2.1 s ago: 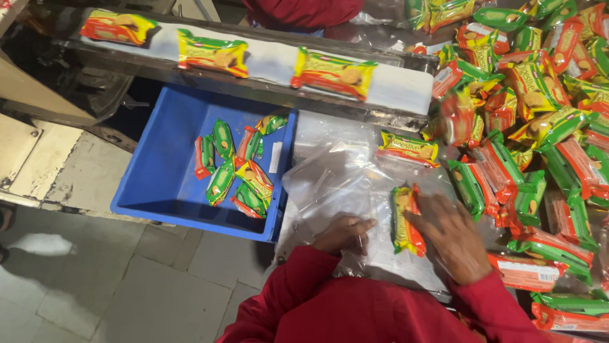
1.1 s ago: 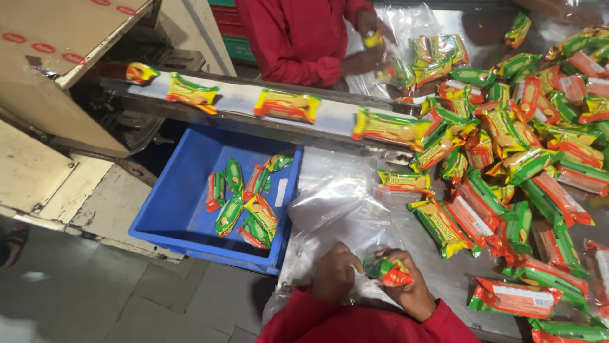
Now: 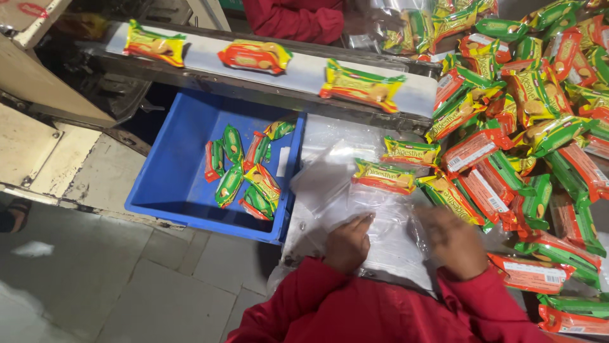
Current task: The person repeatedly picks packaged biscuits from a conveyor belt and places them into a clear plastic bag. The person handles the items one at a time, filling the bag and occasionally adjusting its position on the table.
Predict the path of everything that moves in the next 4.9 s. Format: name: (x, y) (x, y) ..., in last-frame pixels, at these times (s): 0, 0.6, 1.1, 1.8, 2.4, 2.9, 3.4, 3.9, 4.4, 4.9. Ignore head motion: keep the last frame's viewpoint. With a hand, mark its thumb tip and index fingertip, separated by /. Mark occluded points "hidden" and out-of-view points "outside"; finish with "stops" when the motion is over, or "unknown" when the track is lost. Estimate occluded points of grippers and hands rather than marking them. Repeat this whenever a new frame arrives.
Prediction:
yellow-green biscuit packet: (384, 177) (384, 177) (384, 177) (384, 177) (384, 177) (384, 177) (394, 213) outside outside hidden
yellow-green biscuit packet: (451, 198) (442, 227) (410, 212) (380, 207) (380, 207) (380, 207) (382, 223) outside hidden hidden
yellow-green biscuit packet: (474, 150) (474, 150) (474, 150) (474, 150) (426, 186) (405, 257) (413, 251) outside hidden hidden
clear plastic bag: (383, 210) (391, 212) (395, 203) (382, 205) (381, 207) (377, 208) (380, 219) outside outside hidden
left hand: (366, 235)/(375, 215) (367, 236)/(381, 219) (399, 253)/(413, 226) (374, 253)/(391, 224) (370, 253)/(385, 221) (396, 251)/(406, 217) (410, 282)/(420, 288) (388, 252)/(382, 238) (383, 244)/(374, 233) (384, 236)/(377, 233)
right hand: (427, 235)/(416, 211) (447, 245)/(449, 214) (404, 240)/(420, 223) (411, 208)/(413, 201) (421, 205)/(431, 169) (396, 247)/(397, 229) (403, 261)/(410, 237) (583, 212)/outside outside (541, 220)/(536, 200)

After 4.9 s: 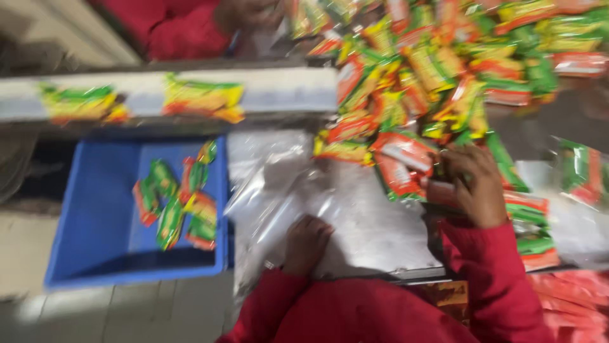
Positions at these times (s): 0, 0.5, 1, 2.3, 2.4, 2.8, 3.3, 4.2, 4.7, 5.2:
yellow-green biscuit packet: hidden (391, 174) (338, 168) (299, 267) (291, 263) (279, 215) (209, 245) stops
yellow-green biscuit packet: hidden hidden hidden hidden hidden hidden hidden (342, 219) (351, 224) (297, 247)
clear plastic bag: (290, 200) (326, 214) (317, 216) (289, 221) (288, 216) (296, 215) (318, 215) (315, 218) (318, 217) (304, 212)
left hand: (332, 229)/(326, 228) (321, 230)/(321, 231) (324, 239)/(325, 241) (315, 253)/(319, 231) (305, 250)/(310, 226) (317, 248)/(321, 223) (308, 241)/(309, 213) (309, 240)/(309, 210) (311, 237)/(308, 208) (307, 242)/(308, 216)
right hand: (461, 174)/(452, 157) (410, 184)/(405, 177) (352, 185)/(354, 156) (334, 246)/(324, 238) (328, 242)/(320, 231) (320, 231)/(313, 216) (373, 210)/(362, 196) (365, 213)/(364, 185) (362, 224)/(356, 204) (329, 243)/(313, 221)

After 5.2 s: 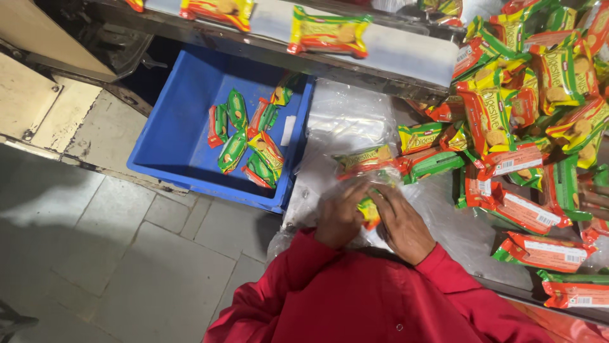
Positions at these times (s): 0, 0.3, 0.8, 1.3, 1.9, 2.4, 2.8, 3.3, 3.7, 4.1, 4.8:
yellow-green biscuit packet: (366, 160) (366, 160) (366, 160) (366, 160) (366, 160) (366, 160) (366, 160) (366, 160) (383, 173) (571, 160) outside
yellow-green biscuit packet: (369, 208) (364, 180) (366, 174) (366, 174) (366, 174) (366, 174) (366, 174) (366, 174) (393, 197) (530, 210) outside
yellow-green biscuit packet: (430, 164) (430, 164) (430, 164) (430, 185) (433, 208) (432, 215) (383, 218) (380, 188) (430, 205) (594, 242) outside
clear plastic bag: (369, 183) (357, 181) (368, 185) (372, 191) (374, 188) (376, 188) (368, 185) (366, 172) (392, 194) (524, 209) outside
left hand: (359, 213)/(371, 188) (381, 229)/(397, 208) (362, 224)/(375, 196) (361, 229)/(374, 188) (361, 224)/(377, 185) (362, 220)/(377, 193) (372, 232)/(385, 193) (380, 226)/(402, 214) (395, 253)/(402, 252) (369, 224)/(380, 200) (378, 233)/(365, 220)
right hand: (379, 221)/(374, 194) (372, 214)/(367, 196) (403, 217)/(396, 201) (436, 202)/(450, 154) (428, 222)/(441, 179) (432, 235)/(442, 210) (392, 225)/(391, 218) (381, 228)/(381, 215) (402, 213)/(423, 189) (532, 238)/(578, 227) outside

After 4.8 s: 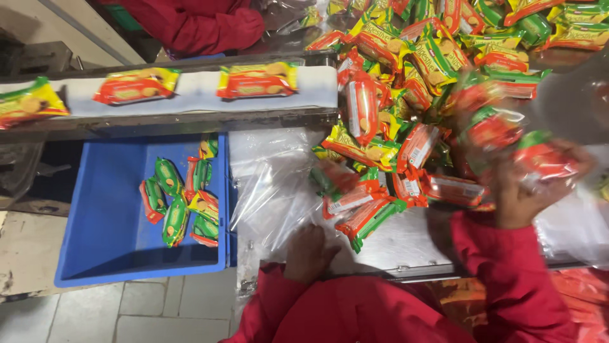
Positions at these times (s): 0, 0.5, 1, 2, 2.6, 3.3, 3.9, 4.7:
red-green biscuit packet: (335, 178) (335, 178) (316, 187) (314, 270) (252, 230) stops
red-green biscuit packet: (354, 197) (354, 197) (354, 197) (354, 197) (354, 191) (335, 241) (316, 208) (316, 208)
red-green biscuit packet: (371, 219) (371, 219) (371, 219) (371, 219) (371, 219) (371, 219) (371, 219) (336, 270)
clear plastic bag: hidden (291, 212) (304, 211) (300, 217) (325, 215) (316, 216) (318, 199) (319, 208)
left hand: (337, 249)/(321, 241) (331, 238)/(326, 242) (338, 241)/(322, 242) (327, 254)/(323, 218) (318, 245)/(321, 212) (321, 253)/(319, 212) (340, 251)/(346, 226) (343, 254)/(345, 214)
right hand: (502, 149)/(548, 138) (387, 187)/(380, 183) (341, 186)/(319, 167) (347, 253)/(337, 246) (367, 206)/(354, 193) (345, 247)/(342, 235) (349, 240)/(335, 226) (355, 252)/(356, 243)

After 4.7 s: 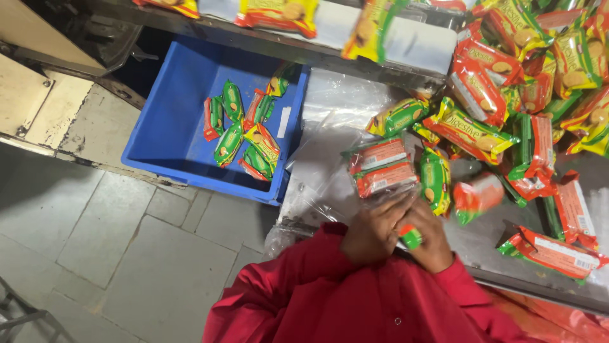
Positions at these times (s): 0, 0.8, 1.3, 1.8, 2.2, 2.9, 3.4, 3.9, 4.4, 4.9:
red-green biscuit packet: (378, 154) (388, 175) outside hidden hidden hidden hidden hidden hidden hidden
red-green biscuit packet: (385, 178) (386, 196) outside hidden hidden hidden hidden hidden hidden hidden
red-green biscuit packet: (409, 234) (409, 222) outside hidden hidden hidden hidden hidden hidden hidden
clear plastic bag: (383, 176) (386, 191) outside hidden hidden hidden hidden hidden hidden hidden
yellow-green biscuit packet: (435, 179) (435, 179) (435, 179) (435, 179) (427, 197) (373, 154) (398, 218) (387, 227) (384, 142) (384, 142)
clear plastic bag: hidden hidden hidden (375, 187) (362, 184) (350, 180) (366, 181) (368, 180) (389, 179) (390, 179)
left hand: (391, 228)/(409, 191) (402, 266)/(413, 275) (374, 200)/(370, 199) (386, 209)/(376, 208) (386, 216)/(375, 207) (384, 216)/(373, 213) (373, 196)/(381, 186) (373, 220)/(384, 191) (365, 215)/(381, 188) (367, 216)/(383, 184)
right hand: (398, 232)/(403, 224) (391, 228)/(403, 203) outside (482, 198)/(481, 185) (433, 221)/(442, 185) (371, 165)/(368, 148) (388, 227)/(408, 209) (389, 232)/(382, 214) (451, 179)/(453, 152) (431, 216)/(437, 189)

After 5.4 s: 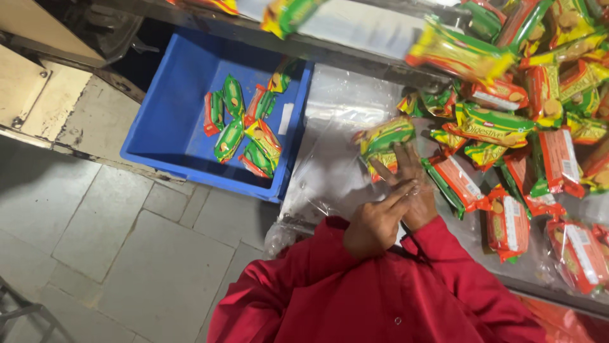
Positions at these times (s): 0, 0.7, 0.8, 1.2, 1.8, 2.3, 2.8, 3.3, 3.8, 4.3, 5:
yellow-green biscuit packet: (385, 136) (385, 136) (385, 136) (385, 136) (385, 136) (385, 136) (385, 136) (445, 166) hidden hidden hidden
yellow-green biscuit packet: (385, 163) (395, 168) (395, 168) (395, 168) (395, 168) (395, 168) (395, 168) (428, 186) hidden hidden hidden
yellow-green biscuit packet: (457, 184) (451, 183) (445, 193) (446, 202) (414, 225) (416, 214) (417, 181) (485, 207) hidden hidden hidden
clear plastic bag: (385, 167) (392, 180) (393, 178) (391, 176) (386, 174) (387, 177) (407, 169) (397, 187) outside hidden hidden
yellow-green biscuit packet: (447, 140) (447, 140) (447, 140) (447, 140) (447, 140) (447, 140) (447, 140) (447, 140) (447, 140) (448, 136) (393, 158)
left hand: (393, 215)/(412, 192) (369, 216)/(388, 188) (370, 216)/(389, 188) (369, 214)/(388, 186) (390, 216)/(408, 183) (397, 224)/(412, 181) (395, 224)/(416, 224) (403, 248)/(408, 254) (374, 217)/(394, 204) (390, 202)/(381, 199) (380, 202)/(378, 202)
right hand: (391, 191)/(380, 166) (443, 217)/(452, 180) (429, 229)/(439, 189) (448, 223)/(455, 193) (402, 217)/(416, 210) (403, 214)/(416, 205) (406, 209)/(405, 192) (408, 209)/(432, 187) outside (437, 158)/(442, 140) (403, 172)/(396, 143)

